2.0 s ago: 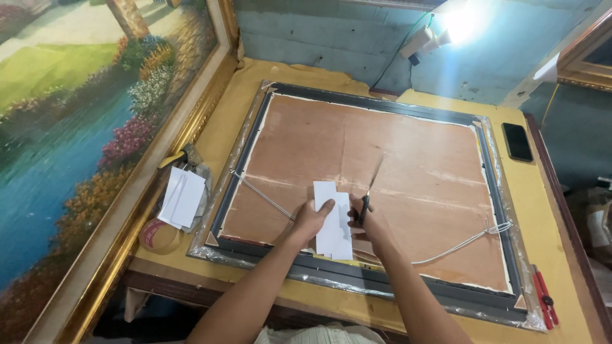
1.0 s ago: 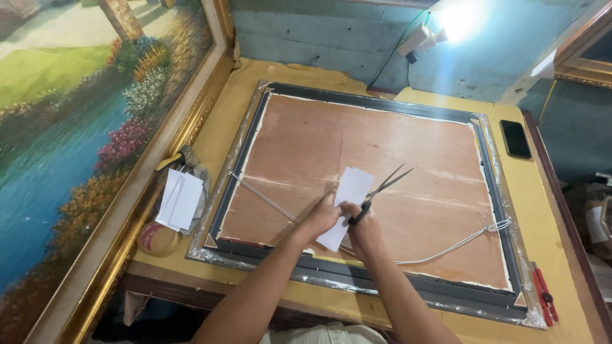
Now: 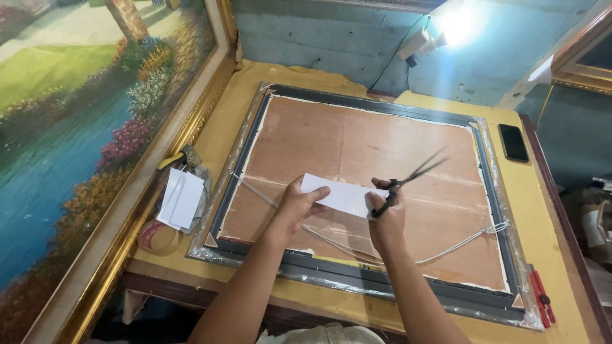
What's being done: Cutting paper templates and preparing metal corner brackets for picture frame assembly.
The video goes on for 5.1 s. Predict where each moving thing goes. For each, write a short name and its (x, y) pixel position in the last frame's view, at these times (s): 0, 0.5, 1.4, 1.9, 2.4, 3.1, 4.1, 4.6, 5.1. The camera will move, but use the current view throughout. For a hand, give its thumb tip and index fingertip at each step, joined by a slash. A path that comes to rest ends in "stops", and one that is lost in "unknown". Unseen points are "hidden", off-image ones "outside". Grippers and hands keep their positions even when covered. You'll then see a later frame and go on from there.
black-handled scissors: (402, 184) (406, 186) (334, 206) (334, 206) (247, 195) (234, 197) outside outside outside
bunch of white paper strips: (344, 197) (327, 177) (309, 173) (311, 183) (212, 183) (171, 202) hidden hidden hidden
small white paper square: hidden hidden hidden hidden hidden (201, 150) outside outside outside
left hand: (331, 188)/(320, 182) (312, 174)/(297, 171) (292, 172)/(279, 169) (297, 182)/(283, 176) (235, 158)/(235, 156) (193, 147)/(193, 146) (517, 319)/(515, 320) outside outside
right hand: (369, 194)/(383, 186) (388, 177)/(380, 184) (320, 213)/(332, 232) (318, 214)/(328, 229) (238, 213)/(255, 217) (215, 215)/(225, 219) outside outside outside

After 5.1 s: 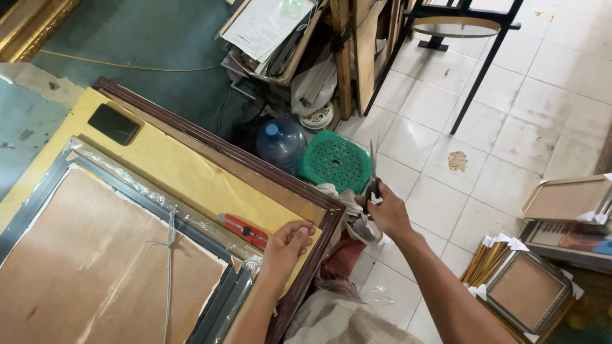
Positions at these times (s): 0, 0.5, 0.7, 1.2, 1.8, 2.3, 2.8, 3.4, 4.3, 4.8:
black-handled scissors: (374, 179) (257, 218) (257, 222) (260, 212) stops
cream cloth tote bag of hardware: (360, 220) (360, 220) (360, 220) (360, 220) (358, 215) (366, 234) (367, 223) (367, 213) (367, 212) (348, 212)
left hand: (304, 229)/(313, 227) (295, 267)/(304, 264) (310, 292)/(321, 292) (371, 259)/(367, 273) (361, 245)/(364, 250) (372, 263)/(383, 271) (383, 257)/(383, 263) (370, 222)/(384, 222) (373, 226)/(380, 223) (373, 243)/(390, 234)
right hand: (354, 196)/(367, 188) (266, 234)/(275, 221) (266, 240)/(275, 227) (381, 197)/(383, 213) (379, 220)/(377, 212) (376, 246)/(374, 236) (381, 236)/(384, 229) (399, 213)/(402, 211) (386, 219)/(382, 210) (413, 184)/(402, 196)

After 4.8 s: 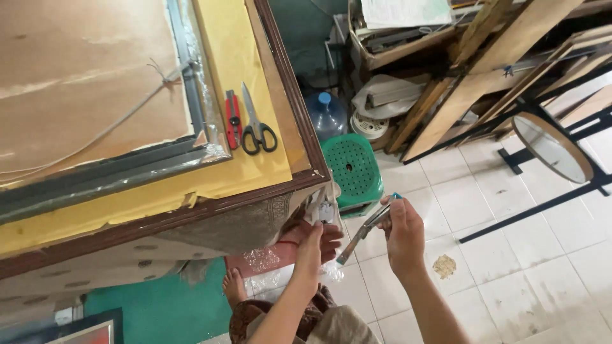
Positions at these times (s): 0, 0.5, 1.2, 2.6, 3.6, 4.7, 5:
metal stapler with blue tips: (368, 227) (318, 203) (216, 165) (107, 144) (262, 146) (246, 152) (242, 154)
cream cloth tote bag of hardware: (321, 208) (329, 231) (329, 231) hidden (324, 226) (211, 83) (95, 101)
left hand: (318, 225)/(339, 231) (297, 214)/(310, 209) (180, 132)/(205, 144) (70, 92)/(97, 116) (257, 152)/(253, 137) outside outside
right hand: (399, 200)/(380, 205) (332, 200)/(309, 185) (185, 135)/(182, 115) (10, 78)/(53, 71) (312, 184)/(317, 178) unknown

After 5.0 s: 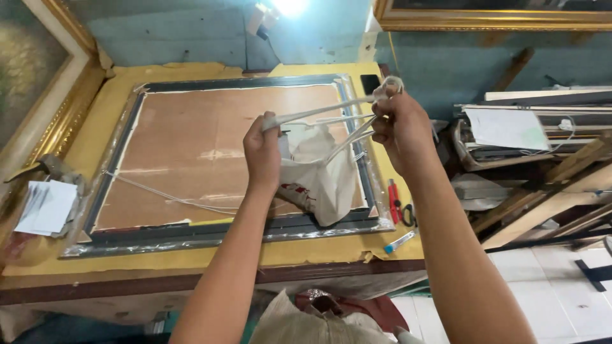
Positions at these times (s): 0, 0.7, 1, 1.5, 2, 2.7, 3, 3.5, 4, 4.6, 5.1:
cream cloth tote bag of hardware: (316, 177) (259, 181) (284, 177) (287, 177) (281, 186) (280, 186) (276, 184) (282, 187) (281, 186) (282, 184) (287, 183)
left hand: (271, 116)/(276, 137) (184, 225)/(206, 206) (271, 203)/(272, 200) (259, 212)/(266, 210) (276, 207)/(276, 194) (275, 193)/(263, 186) (271, 206)/(279, 175) (272, 199)/(273, 195) (265, 204)/(269, 169) (276, 188)/(272, 197) (278, 187)/(280, 165)
right hand: (379, 105)/(379, 98) (236, 166)/(233, 176) (303, 179)/(307, 176) (324, 187)/(310, 178) (298, 206)/(296, 199) (303, 211)/(298, 213) (286, 195)/(283, 179) (300, 208)/(309, 205) (305, 212)/(304, 207) (307, 184)/(312, 183) (312, 196)/(314, 190)

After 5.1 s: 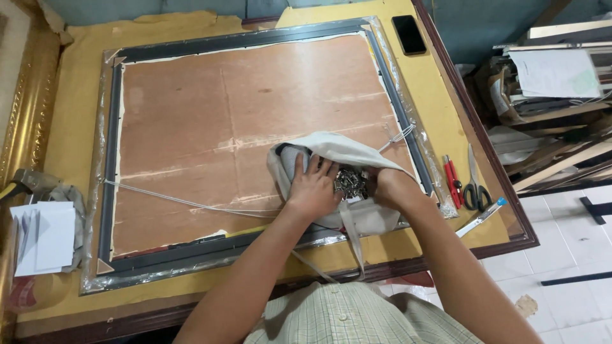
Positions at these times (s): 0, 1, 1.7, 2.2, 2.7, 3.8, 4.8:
left hand: (342, 195)/(337, 164) (330, 199)/(323, 198) (323, 197)/(315, 197) (334, 207)/(331, 199) (333, 208)/(327, 196) (328, 213)/(329, 202) (334, 215)/(341, 201)
right hand: (373, 194)/(371, 184) (344, 200)/(325, 191) (335, 197)/(335, 191) (345, 156)/(353, 160) (350, 177)/(346, 175) (342, 197)/(345, 183) (348, 195)/(350, 178)

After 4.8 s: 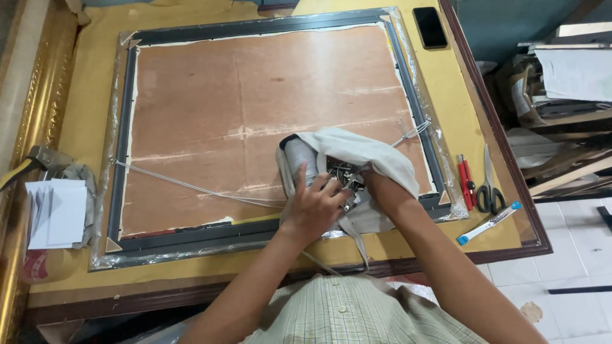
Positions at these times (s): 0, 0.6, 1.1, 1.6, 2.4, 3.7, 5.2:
cream cloth tote bag of hardware: (346, 179) (354, 182) (352, 185) (362, 185) (364, 182) (369, 187) (370, 183)
left hand: (340, 209)/(347, 195) (359, 222)/(360, 218) (354, 226)/(361, 225) (359, 214)/(370, 208) (368, 226)/(386, 208) (383, 242)/(384, 233) (381, 224)/(379, 194)
right hand: (355, 190)/(358, 172) (372, 209)/(373, 175) (377, 200)/(381, 215) (399, 203)/(395, 191) (399, 181)/(406, 184) (409, 216)/(406, 198) (406, 186)/(401, 181)

